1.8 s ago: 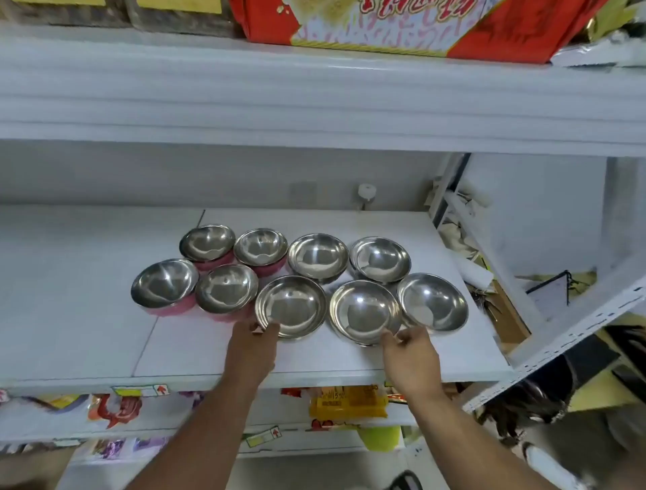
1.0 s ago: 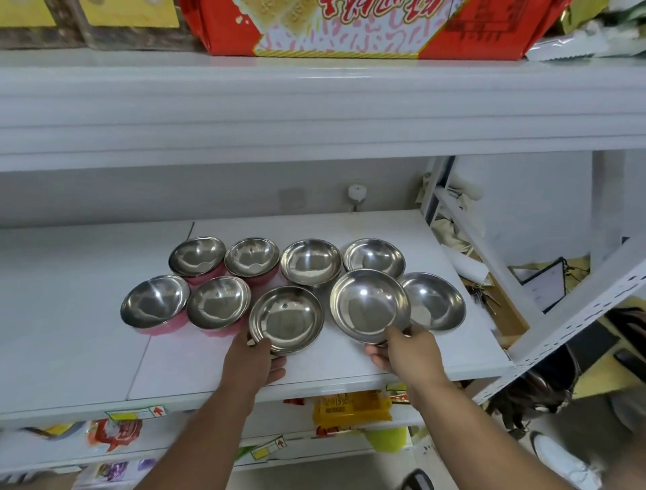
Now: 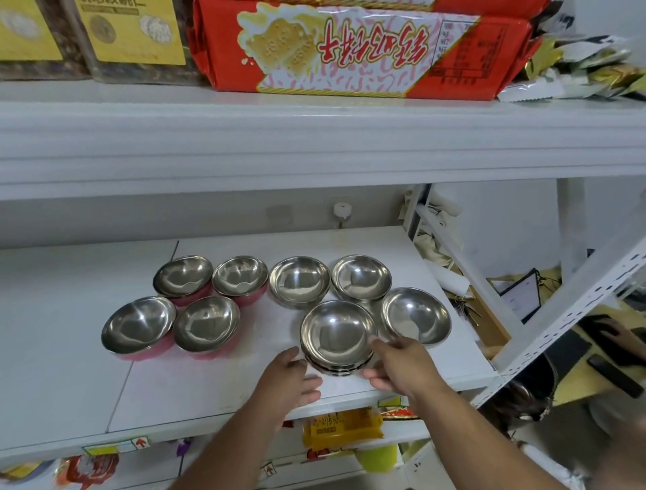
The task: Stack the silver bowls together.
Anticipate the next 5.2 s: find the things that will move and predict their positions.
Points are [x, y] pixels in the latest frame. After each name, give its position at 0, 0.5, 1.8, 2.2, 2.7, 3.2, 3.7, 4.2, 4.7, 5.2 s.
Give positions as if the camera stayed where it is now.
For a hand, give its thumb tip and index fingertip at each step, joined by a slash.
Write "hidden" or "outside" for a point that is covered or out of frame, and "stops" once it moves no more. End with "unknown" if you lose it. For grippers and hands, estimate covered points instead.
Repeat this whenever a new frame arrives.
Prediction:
silver steel bowl: [339, 334] [341, 354] stops
silver steel bowl: [299, 280] [301, 278] [320, 297] [338, 324] [341, 348] stops
silver steel bowl: [416, 316] [415, 316] [427, 285] [407, 282] [352, 307] [342, 332] stops
silver steel bowl: [360, 278] [360, 278] [360, 278] [360, 278] [360, 278] [360, 278] [360, 278] [366, 273] [355, 249] [343, 296]
left hand: [306, 364]/[305, 350] [295, 293]/[292, 303] [286, 310]/[296, 305] [305, 327]/[310, 339] [296, 329]/[308, 337] [278, 303]/[289, 305] [324, 257]/[330, 268] [332, 265]/[337, 275] [307, 235]/[322, 244] [291, 287]/[310, 295]
right hand: [372, 338]/[373, 349] [418, 332]/[407, 348] [448, 316]/[433, 313] [431, 312]/[418, 312] [380, 325]/[375, 330] [402, 307]/[398, 322] [405, 292]/[400, 296] [396, 285]/[381, 287] [397, 255]/[378, 262] [396, 295]/[373, 305]

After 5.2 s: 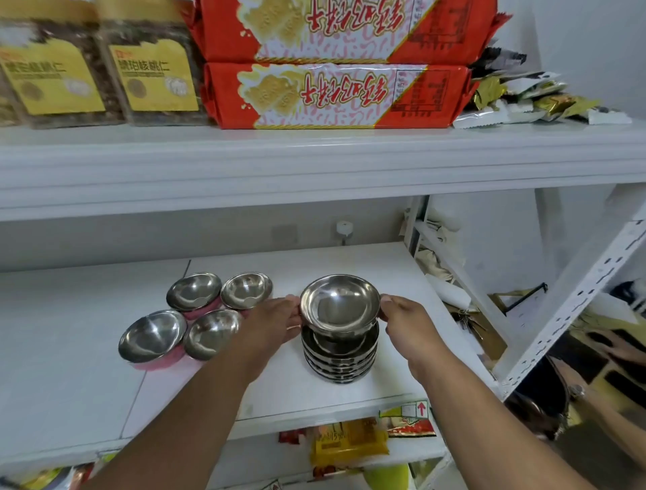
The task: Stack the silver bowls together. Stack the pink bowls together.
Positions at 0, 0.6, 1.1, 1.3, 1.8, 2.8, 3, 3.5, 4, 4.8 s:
silver steel bowl: [340, 305] [341, 322] stops
pink bowl with steel lining: [153, 338] [153, 338] [153, 338] [153, 338] [153, 338] [153, 338] [152, 340] [149, 338] [163, 352] [189, 380]
pink bowl with steel lining: [212, 334] [212, 334] [212, 334] [212, 334] [212, 334] [212, 334] [210, 337] [216, 336] [229, 319] [200, 345]
left hand: [291, 297]/[309, 304] [291, 316]/[299, 321] [260, 362]/[247, 333] [238, 391]/[220, 358] [192, 421]/[171, 384] [109, 360]/[113, 347] [120, 355]/[120, 348] [116, 355]/[121, 350] [127, 363]/[137, 354] [153, 374]/[165, 356]
right hand: [388, 302]/[367, 313] [390, 317]/[382, 319] [271, 379]/[270, 337] [260, 406]/[260, 361] [241, 414]/[252, 368] [193, 354]/[220, 348] [205, 348]/[232, 344] [220, 352]/[211, 360] [231, 327]/[222, 342] [210, 346]/[205, 359]

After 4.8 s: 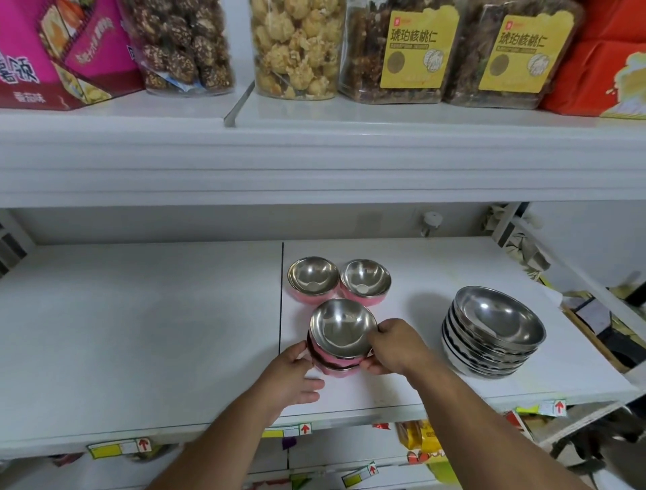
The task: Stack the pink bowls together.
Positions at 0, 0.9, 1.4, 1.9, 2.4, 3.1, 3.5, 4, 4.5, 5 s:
pink bowl with steel lining: [336, 365] [338, 367] [338, 367] [338, 367] [338, 367] [338, 367] [340, 367] [280, 364] [239, 366] [240, 363]
pink bowl with steel lining: [342, 330] [335, 348] [335, 348] [335, 348] [335, 348] [335, 348] [338, 355] [279, 352] [244, 353] [246, 351]
pink bowl with steel lining: [313, 278] [315, 277] [311, 273] [341, 317] [338, 341] [338, 341] [341, 344] [277, 341] [229, 343] [231, 341]
pink bowl with steel lining: [365, 280] [365, 280] [369, 276] [390, 266] [353, 296] [341, 310] [339, 310] [274, 304] [231, 308] [233, 306]
left hand: [317, 357]/[314, 340] [303, 286]/[301, 289] [292, 285]/[296, 284] [309, 312]/[311, 317] [297, 310]/[303, 326] [295, 316]/[296, 319] [312, 323]/[320, 322] [239, 324]/[258, 322] [200, 326]/[215, 324] [194, 346]/[211, 340]
right hand: [374, 334]/[368, 346] [379, 289]/[373, 300] [383, 293]/[371, 298] [414, 281]/[401, 290] [384, 304]/[377, 318] [387, 311]/[389, 312] [371, 318]/[351, 326] [309, 311]/[289, 322] [259, 320]/[241, 329] [260, 345]/[254, 358]

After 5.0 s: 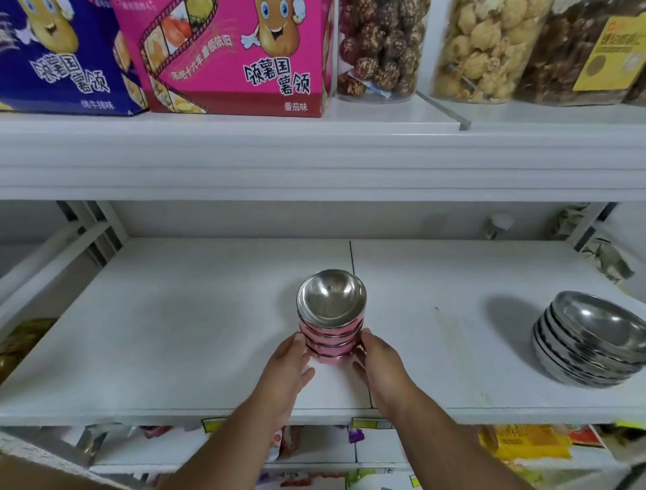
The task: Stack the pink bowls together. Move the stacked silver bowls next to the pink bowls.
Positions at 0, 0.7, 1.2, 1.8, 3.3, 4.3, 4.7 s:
silver steel bowl: [576, 376] [576, 376] [576, 376] [576, 376] [576, 376] [538, 370] [453, 375]
silver steel bowl: [582, 367] [582, 367] [582, 367] [582, 367] [582, 367] [543, 362] [456, 367]
silver steel bowl: [588, 358] [588, 358] [588, 358] [588, 358] [588, 358] [548, 354] [459, 358]
silver steel bowl: [596, 348] [596, 348] [596, 348] [596, 348] [596, 348] [557, 344] [464, 348]
silver steel bowl: [604, 326] [604, 326] [604, 326] [604, 326] [604, 326] [555, 314] [463, 317]
pink bowl with steel lining: [331, 355] [330, 311] [325, 295] stops
pink bowl with steel lining: [331, 343] [329, 300] [325, 285] [326, 280] stops
pink bowl with steel lining: [331, 332] [330, 288] [325, 273] stops
pink bowl with steel lining: [331, 300] [330, 258] [325, 255] [325, 245] stops
left hand: [301, 335]/[309, 330] [311, 292]/[320, 290] [310, 276]/[316, 277] [340, 332]/[325, 306] [603, 383]/[561, 361] [531, 317]/[523, 319] [429, 323]/[426, 321]
right hand: [362, 338]/[352, 351] [356, 293]/[339, 300] [350, 279]/[336, 282] [370, 329]/[383, 314] outside [612, 316]/[571, 319] [516, 318]/[479, 327]

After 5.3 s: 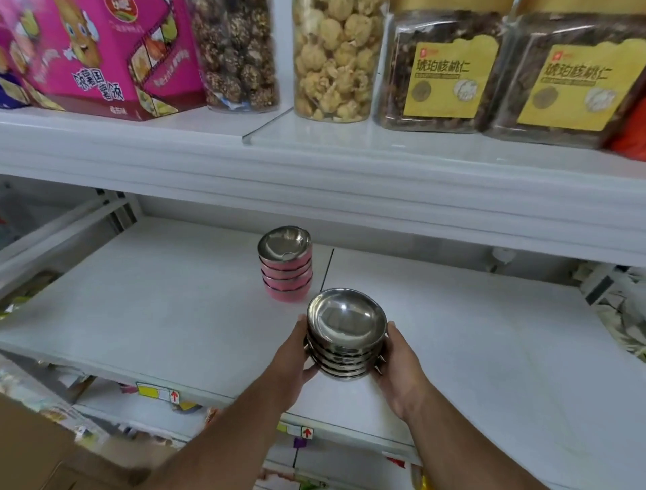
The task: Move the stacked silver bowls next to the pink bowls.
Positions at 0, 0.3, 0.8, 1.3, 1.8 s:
silver steel bowl: [344, 373] [344, 369] [340, 368] [342, 353] [349, 331]
silver steel bowl: [345, 365] [344, 361] [341, 360] [342, 345] [349, 323]
silver steel bowl: [345, 357] [345, 353] [341, 352] [343, 337] [350, 315]
silver steel bowl: [346, 347] [345, 343] [342, 342] [343, 328] [350, 306]
silver steel bowl: [346, 319] [347, 317] [345, 317] [346, 303] [352, 283]
left hand: [306, 315]/[320, 319] [302, 317]/[315, 320] [302, 335]/[313, 329] [307, 320]/[317, 316] [319, 297]/[326, 297]
right hand: [389, 323]/[363, 325] [387, 333]/[371, 337] [375, 359]/[363, 352] [375, 344]/[366, 338] [379, 319]/[370, 316]

